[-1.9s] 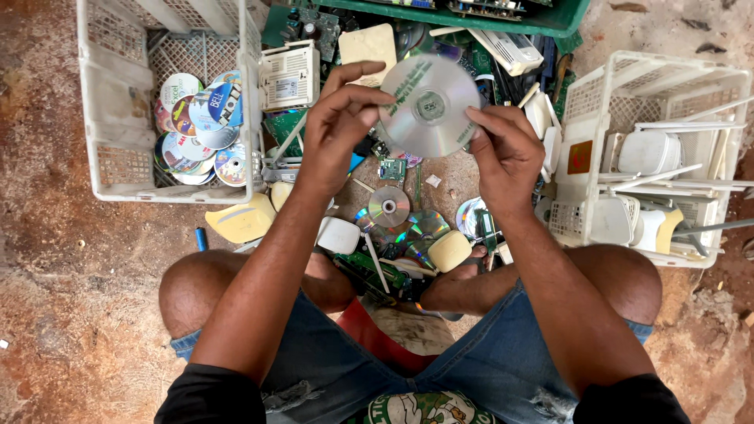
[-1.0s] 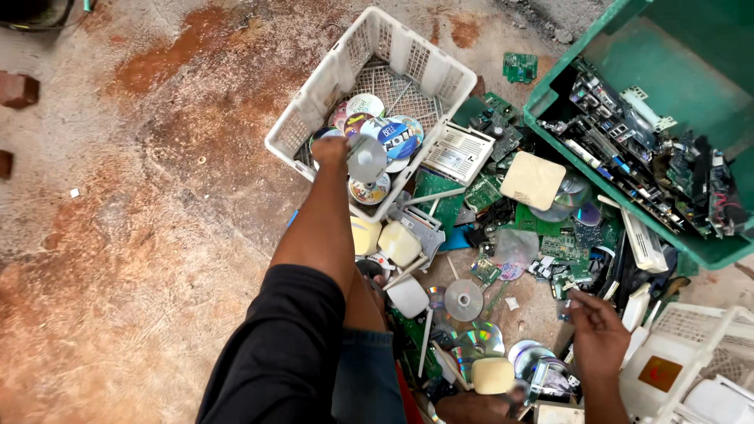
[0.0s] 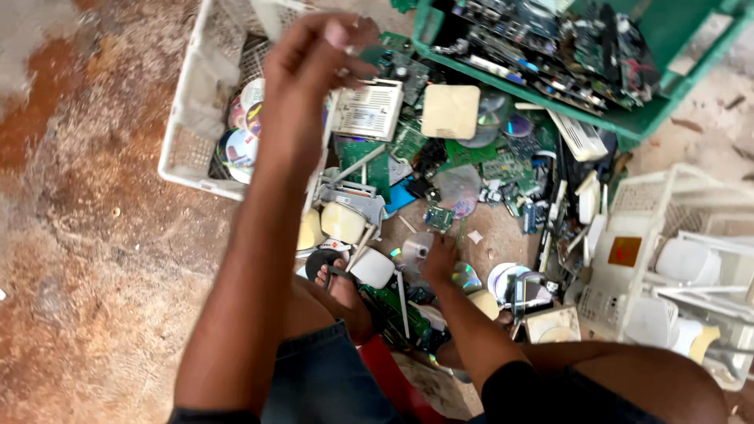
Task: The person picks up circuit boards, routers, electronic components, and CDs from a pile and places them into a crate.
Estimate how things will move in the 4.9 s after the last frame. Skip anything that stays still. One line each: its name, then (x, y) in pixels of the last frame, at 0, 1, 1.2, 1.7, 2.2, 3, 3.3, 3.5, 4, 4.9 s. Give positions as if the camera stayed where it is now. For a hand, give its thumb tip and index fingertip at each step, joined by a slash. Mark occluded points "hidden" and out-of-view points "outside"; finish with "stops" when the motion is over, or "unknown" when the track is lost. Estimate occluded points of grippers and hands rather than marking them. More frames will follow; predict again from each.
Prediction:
pink and yellow CD: (421, 251) (543, 206) (554, 206) (556, 207) (552, 210) (551, 226) (547, 221) (548, 221) (278, 76) hidden
left hand: (338, 33)/(353, 27) (502, 200)/(513, 193) (516, 200)/(532, 208) (514, 197)/(531, 209) (507, 203)/(512, 196) (502, 224)/(517, 225) (506, 205)/(512, 195) (505, 206)/(508, 199) (258, 95)/(257, 89) (276, 58)/(273, 48)
right hand: (421, 258)/(436, 233) (564, 220)/(567, 207) (573, 220)/(576, 216) (575, 226)/(579, 226) (583, 214)/(592, 198) (577, 226)/(591, 192) (578, 216)/(592, 182) (582, 213)/(596, 181) (530, 227)/(526, 203) (436, 231)/(440, 214)

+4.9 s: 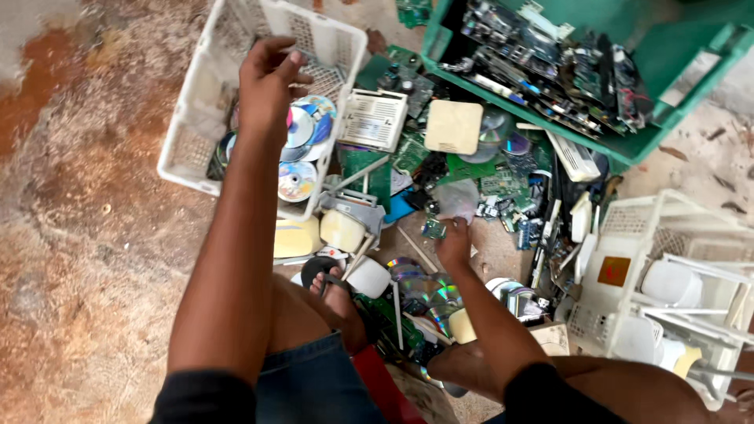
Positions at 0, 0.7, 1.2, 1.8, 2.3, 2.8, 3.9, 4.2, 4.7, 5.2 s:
small green circuit board: (435, 228) (454, 222) (544, 235) (553, 233) (555, 233) (552, 200) hidden hidden hidden hidden
left hand: (297, 59)/(294, 49) (459, 210)/(457, 196) (512, 240)/(516, 220) (517, 234)/(527, 217) (510, 230)/(521, 216) (487, 237)/(494, 224) (457, 282)/(465, 257) (453, 274)/(460, 250) (461, 270)/(469, 245) (471, 225)/(471, 203)
right hand: (436, 238)/(441, 222) (455, 235)/(461, 226) (534, 251)/(557, 219) (543, 230)/(561, 229) (559, 231)/(570, 240) (550, 215)/(568, 202) (511, 206)/(514, 201) (430, 276)/(430, 266) (443, 274)/(445, 274) (535, 235)/(531, 231)

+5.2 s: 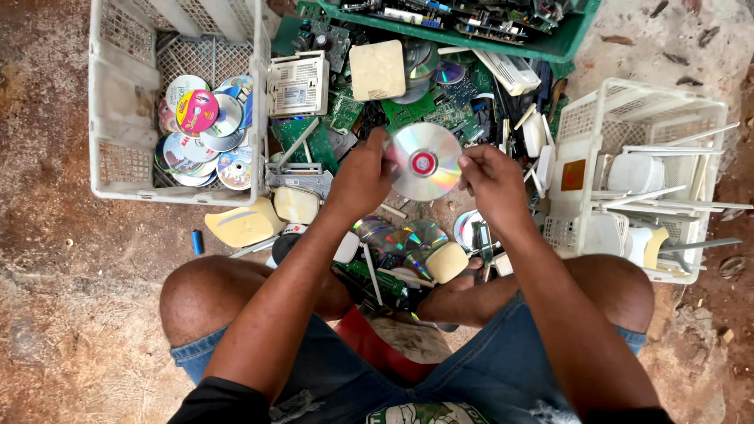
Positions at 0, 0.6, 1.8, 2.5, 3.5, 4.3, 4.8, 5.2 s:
red and blue CD: (423, 161) (431, 141) (429, 130) (456, 135) (139, 92) (184, 126) (203, 126) (203, 126)
white CD-R: (423, 239) (423, 239) (423, 239) (423, 239) (423, 239) (423, 239) (416, 203) (409, 169)
left hand: (390, 164)/(385, 142) (395, 146)/(409, 151) (409, 152)/(408, 152) (425, 161)/(443, 151) (109, 130)/(85, 115) (177, 141)/(178, 135) (428, 188)/(428, 166) (391, 167)/(382, 151)
right hand: (460, 158)/(456, 155) (476, 150)/(478, 127) (482, 138)/(485, 109) (496, 129)/(500, 94) (445, 165)/(439, 150) (419, 211)/(418, 202) (422, 235)/(420, 226) (425, 161)/(432, 151)

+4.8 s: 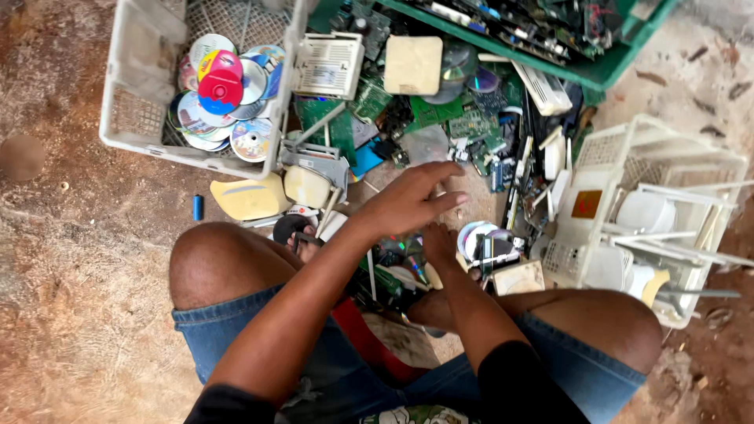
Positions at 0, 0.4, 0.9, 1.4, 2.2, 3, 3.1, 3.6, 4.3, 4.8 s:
white CD-R: (426, 208) (427, 174) (424, 197) (478, 165) (471, 143) (473, 134) (473, 135) (448, 160) (474, 126) (202, 5)
left hand: (459, 200)/(460, 177) (413, 170)/(406, 152) (422, 182)/(418, 168) (447, 164)/(449, 152) (447, 161)/(445, 150) (450, 156)/(444, 148) (449, 155)/(445, 146) (455, 168)/(465, 145) (443, 140)/(442, 118) (198, 52)/(184, 44)
right hand: (425, 241)/(424, 231) (446, 169)/(454, 160) (437, 222)/(438, 210) (514, 190)/(510, 193) (516, 163)/(534, 144) (516, 160)/(527, 138) (517, 161)/(528, 138) (452, 215)/(464, 181) (501, 176)/(500, 152) (460, 189)/(443, 181)

